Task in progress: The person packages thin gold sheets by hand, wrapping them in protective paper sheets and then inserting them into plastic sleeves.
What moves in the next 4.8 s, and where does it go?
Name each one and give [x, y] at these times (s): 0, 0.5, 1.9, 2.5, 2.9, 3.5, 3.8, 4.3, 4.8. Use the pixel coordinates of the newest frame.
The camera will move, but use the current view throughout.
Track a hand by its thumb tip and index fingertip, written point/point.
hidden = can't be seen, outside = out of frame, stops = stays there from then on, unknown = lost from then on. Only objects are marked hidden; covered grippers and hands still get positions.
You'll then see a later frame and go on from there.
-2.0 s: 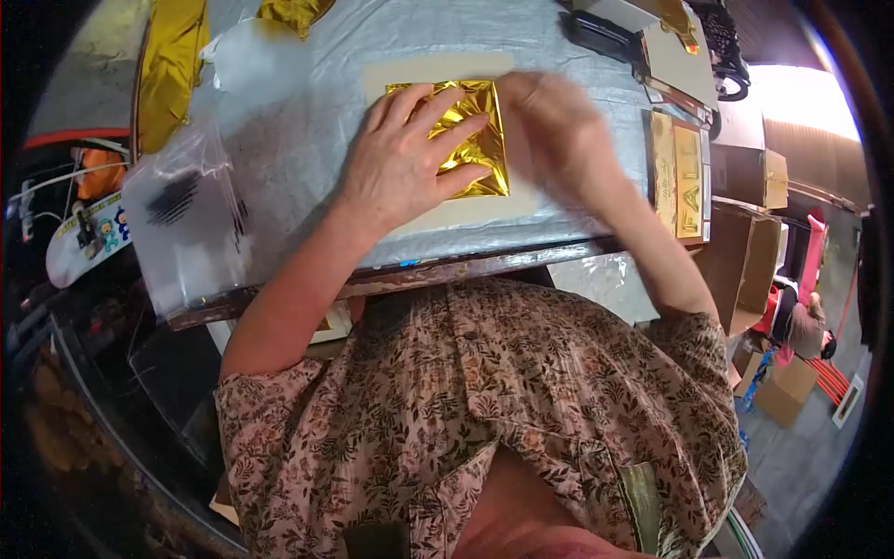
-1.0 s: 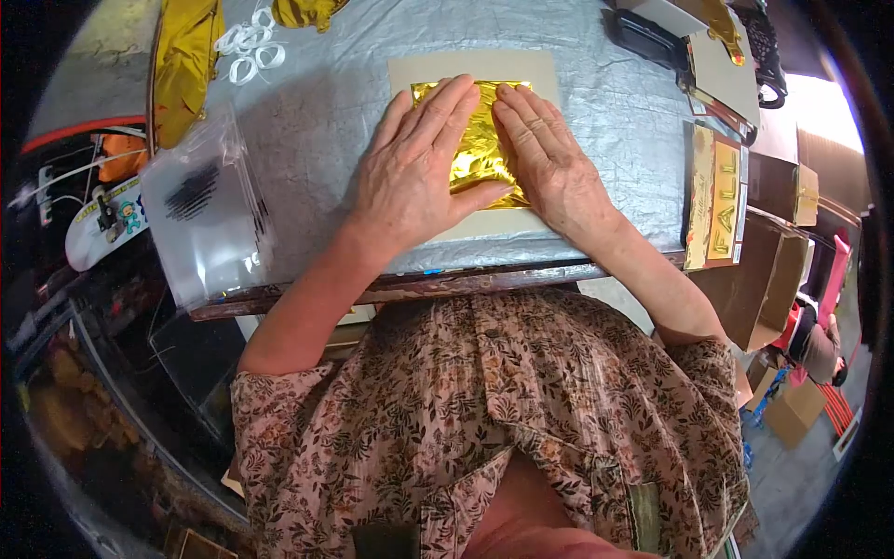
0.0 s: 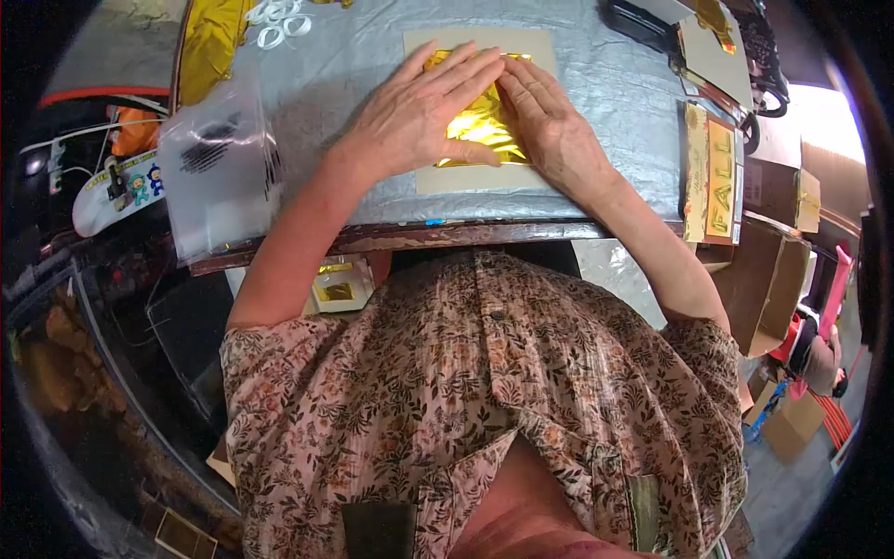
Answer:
folded gold foil sheet: [481, 109] [488, 111] [504, 106] [508, 104] [527, 125] [535, 128] [531, 121] [531, 142] [532, 149]
beige backing card: [482, 110] [482, 110] [498, 109] [497, 106] [521, 123] [528, 128] [525, 120] [524, 135] [524, 140]
left hand: [490, 167]/[498, 59] [486, 172]/[494, 63] [505, 166]/[502, 58] [507, 148]/[489, 20] [477, 130]/[465, 63] [480, 136]/[487, 113] [483, 127]/[485, 110] [473, 193]/[475, 159] [380, 215]/[390, 189]
right hand: [511, 116]/[505, 72] [532, 102]/[525, 52] [571, 92]/[573, 108] [553, 109]/[544, 118] [584, 137]/[570, 134] [585, 148]/[575, 143] [585, 143]/[568, 137] [594, 168]/[577, 162] [593, 177]/[574, 165]

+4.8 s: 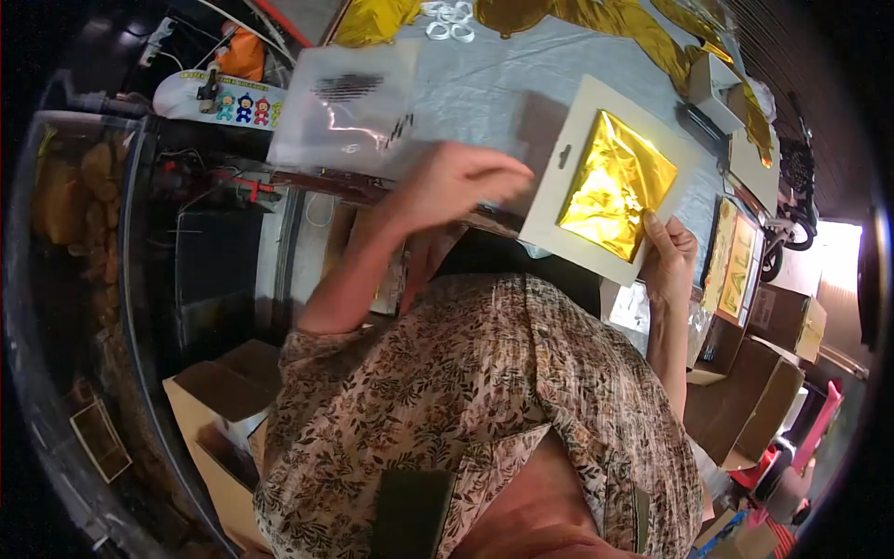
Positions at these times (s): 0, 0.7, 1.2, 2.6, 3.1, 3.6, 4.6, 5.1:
folded gold foil sheet: [615, 186] [626, 181] [627, 186] [627, 198] [631, 201] [625, 202] [613, 198] [611, 199]
beige backing card: [608, 182] [620, 177] [622, 182] [620, 196] [626, 199] [619, 199] [603, 193] [601, 197]
small white ribbon coil: [462, 32] [477, 57] [485, 76] [584, 191] hidden hidden hidden hidden
left hand: [511, 183]/[519, 172] [469, 63]/[470, 49] [485, 86]/[477, 74] [568, 184]/[575, 160] [569, 205]/[579, 195] [576, 186]/[587, 170] [565, 166]/[567, 134] [555, 168]/[565, 145]

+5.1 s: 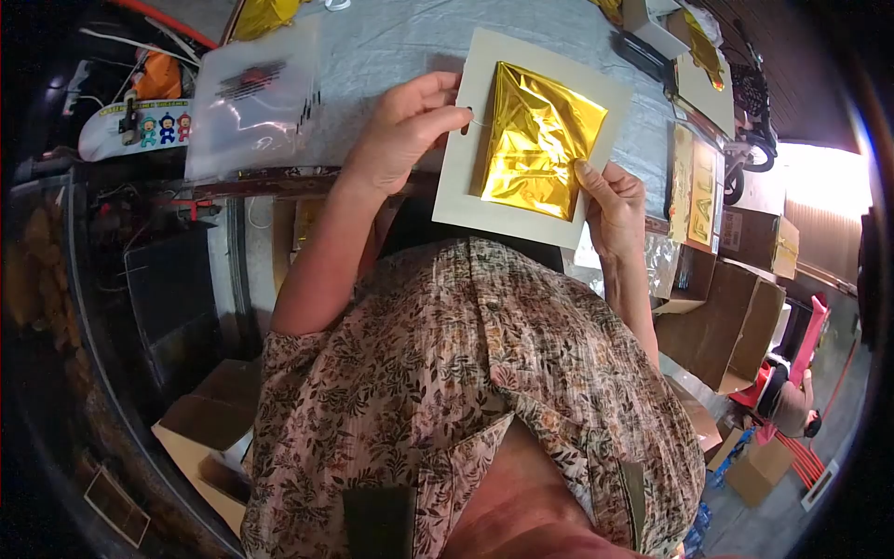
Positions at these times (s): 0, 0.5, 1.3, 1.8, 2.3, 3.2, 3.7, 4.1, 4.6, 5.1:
left hand: [467, 114]/[477, 89] [476, 109]/[488, 99] [462, 110]/[475, 108] [481, 125]/[485, 110] [477, 159]/[485, 127] [478, 127]/[474, 115] [493, 149]/[478, 109] [489, 162]/[464, 116] [492, 162]/[480, 132] [493, 157]/[444, 81]

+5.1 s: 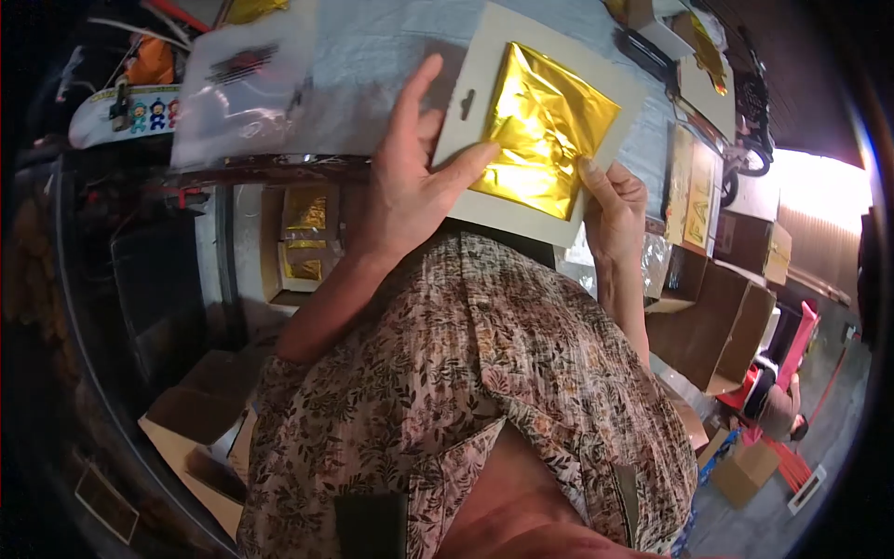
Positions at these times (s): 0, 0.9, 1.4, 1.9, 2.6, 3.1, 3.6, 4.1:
folded gold foil sheet: [545, 130] [567, 116] [547, 112] [588, 142] [617, 175] [588, 138] [575, 112] [572, 101]
beige backing card: [535, 126] [556, 115] [535, 111] [579, 139] [613, 176] [584, 142] [568, 116] [566, 104]
clear plastic sleeve: [243, 89] [243, 89] [240, 87] [246, 85] [446, 92] [428, 96] [415, 90] [438, 81]
left hand: [494, 149]/[445, 68] [255, 122]/[251, 99] [253, 107]/[253, 99] [243, 97]/[239, 96] [500, 82]/[473, 65] [498, 118]/[476, 76] [486, 102]/[468, 88] [498, 93]/[470, 92]
right hand: [588, 165]/[573, 151] [603, 154]/[592, 143] [585, 149]/[571, 140] [623, 176]/[609, 167] [650, 195]/[640, 191] [622, 154]/[621, 165] [610, 128]/[603, 132] [613, 110]/[609, 127]

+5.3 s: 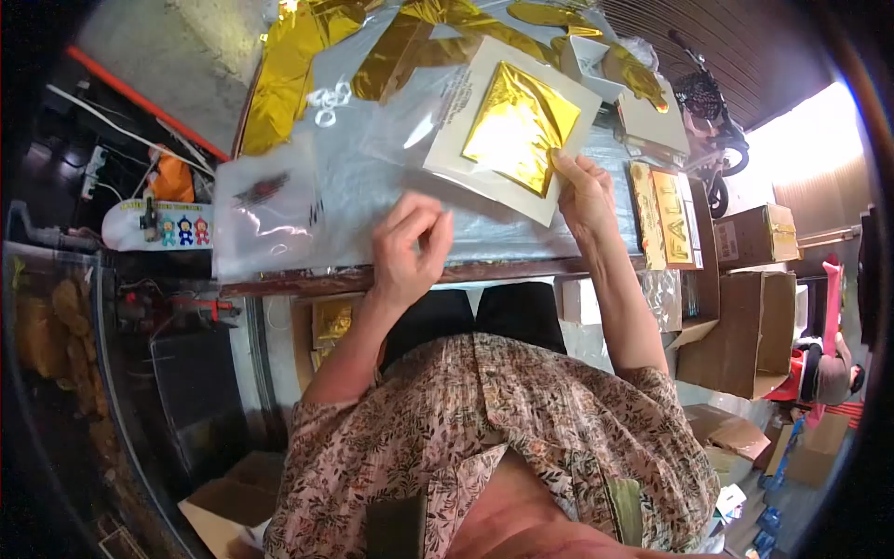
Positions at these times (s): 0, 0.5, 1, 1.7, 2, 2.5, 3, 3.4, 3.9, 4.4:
folded gold foil sheet: [520, 127] [481, 186] [468, 197] [454, 199] [455, 201] [520, 179] [507, 199] [507, 200] [485, 198] [479, 199]
beige backing card: [511, 129] [473, 183] [460, 193] [444, 198] [445, 200] [511, 176] [504, 197] [501, 199] [481, 200] [475, 201]
clear plastic sleeve: [447, 115] [462, 161] [466, 177] [457, 190] [461, 193] [525, 177] [517, 198] [515, 202] [502, 200] [498, 199]
left hand: [448, 216]/[444, 222] [439, 141]/[450, 117] [431, 139]/[477, 108] [485, 177]/[542, 147] [494, 181]/[543, 149] [431, 154]/[459, 145] [482, 219]/[483, 189] [482, 217]/[482, 195] [456, 196]/[460, 185] [455, 200]/[457, 186]
right hand: [559, 148]/[548, 147] [524, 209]/[515, 213] [517, 228]/[503, 223] [501, 229]/[489, 232] [505, 221]/[490, 223] [562, 215]/[548, 211] [555, 210]/[584, 182] [547, 228]/[542, 224] [527, 216]/[528, 221] [540, 208]/[573, 181]

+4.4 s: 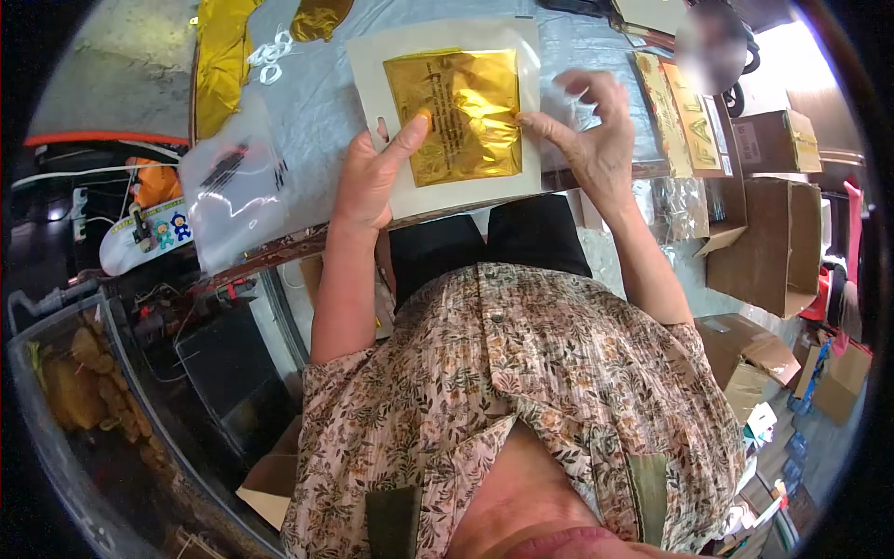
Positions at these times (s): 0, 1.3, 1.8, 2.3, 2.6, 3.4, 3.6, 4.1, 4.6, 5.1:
folded gold foil sheet: [455, 116] [470, 86] [471, 98] stops
beige backing card: [450, 119] [464, 88] [467, 97] [464, 98] [464, 97] stops
clear plastic sleeve: [475, 112] [445, 88] [449, 95] [448, 95] [449, 95] [449, 95] [449, 95] [452, 92] stops
thin clear plastic straw: hidden hidden hidden hidden hidden hidden hidden [534, 52] [504, 47] [495, 44]
left hand: [420, 124]/[423, 106] [339, 56]/[376, 61] [406, 76]/[384, 34] [482, 124]/[483, 72] [488, 121]/[487, 67] [496, 125]/[492, 72] [497, 127]/[493, 73] [495, 125]/[494, 70] [485, 121]/[489, 63] [465, 100]/[472, 68]
right hand: [529, 115]/[566, 78] [516, 69]/[522, 84] [512, 77]/[537, 101] [526, 85]/[518, 57] outside outside outside [562, 51]/[554, 48] [532, 52]/[534, 49] [530, 49]/[517, 34]

